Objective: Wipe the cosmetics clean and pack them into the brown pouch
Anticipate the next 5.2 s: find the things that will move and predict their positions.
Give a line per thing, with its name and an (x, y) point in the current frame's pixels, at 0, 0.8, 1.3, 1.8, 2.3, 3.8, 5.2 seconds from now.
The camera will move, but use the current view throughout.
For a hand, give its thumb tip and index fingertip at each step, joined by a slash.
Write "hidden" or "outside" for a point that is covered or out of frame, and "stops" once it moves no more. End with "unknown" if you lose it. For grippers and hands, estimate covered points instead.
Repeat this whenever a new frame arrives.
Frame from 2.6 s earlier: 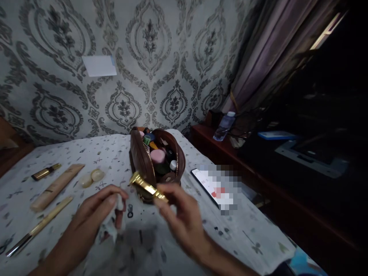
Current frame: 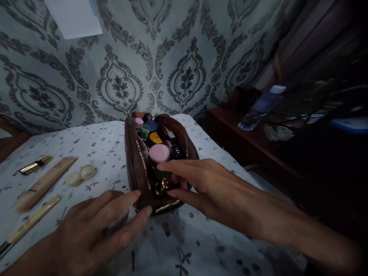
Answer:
slim cream tube with silver cap: (29, 225) (29, 225) (29, 225) (29, 225) (29, 225) (51, 204) (83, 242)
small black and gold bottle: (36, 165) (36, 165) (36, 165) (31, 167) (45, 162) (81, 241) (101, 229)
left hand: (115, 223)/(147, 213) (99, 226)/(121, 209) (71, 221)/(82, 206) (15, 174)/(19, 168) (45, 167)/(42, 162) (22, 220)/(39, 216) (74, 234)/(63, 207)
right hand: (172, 192)/(157, 176) (189, 186)/(177, 183) unknown

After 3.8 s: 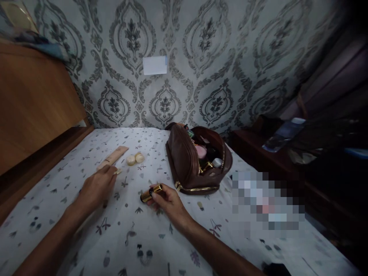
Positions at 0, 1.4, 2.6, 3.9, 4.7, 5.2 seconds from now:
white wipe: hidden (148, 193) (143, 204) (145, 209) (141, 210) (144, 205)
slim cream tube with silver cap: (117, 173) (148, 197) (144, 191) (141, 185) (139, 184) (150, 188)
small black and gold bottle: (151, 193) (161, 191) stops
left hand: (114, 173)/(116, 176) (152, 184)/(146, 168) (155, 184)/(154, 195) (156, 188)/(154, 197) (153, 186)/(150, 194) (158, 199)/(158, 199)
right hand: (152, 191)/(150, 190) (152, 205)/(141, 201) (149, 205)/(147, 215) (149, 209)/(153, 211) (146, 209)/(145, 210) (157, 196)/(155, 187)

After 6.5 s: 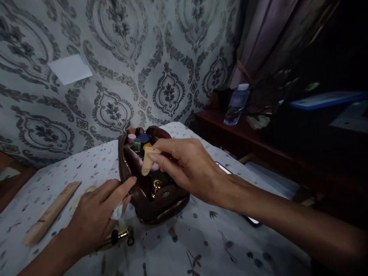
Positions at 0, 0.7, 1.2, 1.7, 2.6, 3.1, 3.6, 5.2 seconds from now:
shiny gold cosmetic tube: (156, 186) (156, 186) (156, 186) (156, 186) (156, 186) (156, 186) (156, 188) (142, 168)
slim cream tube with silver cap: (147, 163) (148, 137) (132, 156) hidden hidden hidden hidden hidden
brown zippered pouch: (153, 178) (155, 177) (152, 177) (153, 175) (153, 174) (152, 172) (151, 169) (153, 169)
left hand: (121, 198)/(136, 180) (119, 195)/(135, 179) (122, 197)/(138, 179) (111, 199)/(135, 178) (113, 200)/(136, 177) (120, 193)/(138, 175) (116, 195)/(136, 174) (117, 198)/(134, 177)
right hand: (149, 153)/(152, 168) (150, 125)/(156, 138) (132, 148)/(139, 159) (138, 155)/(130, 155) (134, 154)/(128, 149) (141, 157)/(133, 159) (157, 190)/(159, 191) unknown

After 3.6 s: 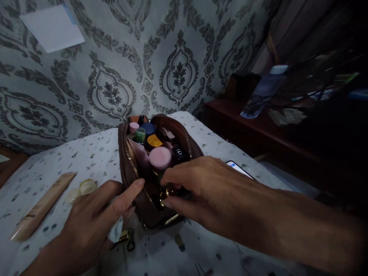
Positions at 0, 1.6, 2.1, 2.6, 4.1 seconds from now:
shiny gold cosmetic tube: (165, 195) (148, 169) (148, 169) hidden hidden
white wipe: (116, 230) (116, 232) (118, 231) (104, 257) outside
small black and gold bottle: (122, 237) (122, 237) (122, 237) (118, 244) outside
brown zippered pouch: (159, 171) (161, 171) (162, 172) (157, 179) (157, 179)
left hand: (114, 202)/(141, 180) (115, 205)/(137, 183) (117, 206)/(143, 183) (107, 240)/(122, 223) (61, 265)/(73, 262)

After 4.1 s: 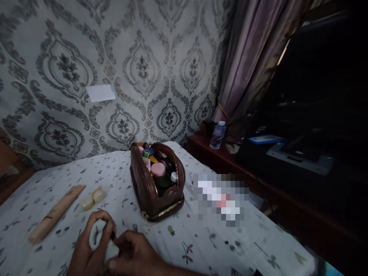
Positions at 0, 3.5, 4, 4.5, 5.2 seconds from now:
white wipe: (103, 239) hidden hidden (98, 248) (96, 251)
small black and gold bottle: (114, 238) hidden hidden (114, 247) (110, 249)
right hand: outside/(114, 248) (141, 140)/(142, 136) unknown

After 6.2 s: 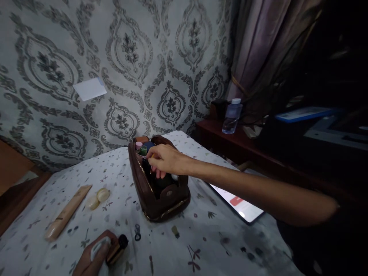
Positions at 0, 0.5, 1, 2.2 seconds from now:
white wipe: (100, 250) (99, 249) (142, 236) (142, 164)
small black and gold bottle: (117, 250) (116, 250) (151, 247) (136, 187)
left hand: (109, 236)/(113, 247) (111, 235)/(113, 248) (148, 231)/(158, 201) (138, 164)/(143, 168)
right hand: (150, 161)/(148, 165) (158, 176)/(153, 176) (158, 172)/(153, 177) unknown

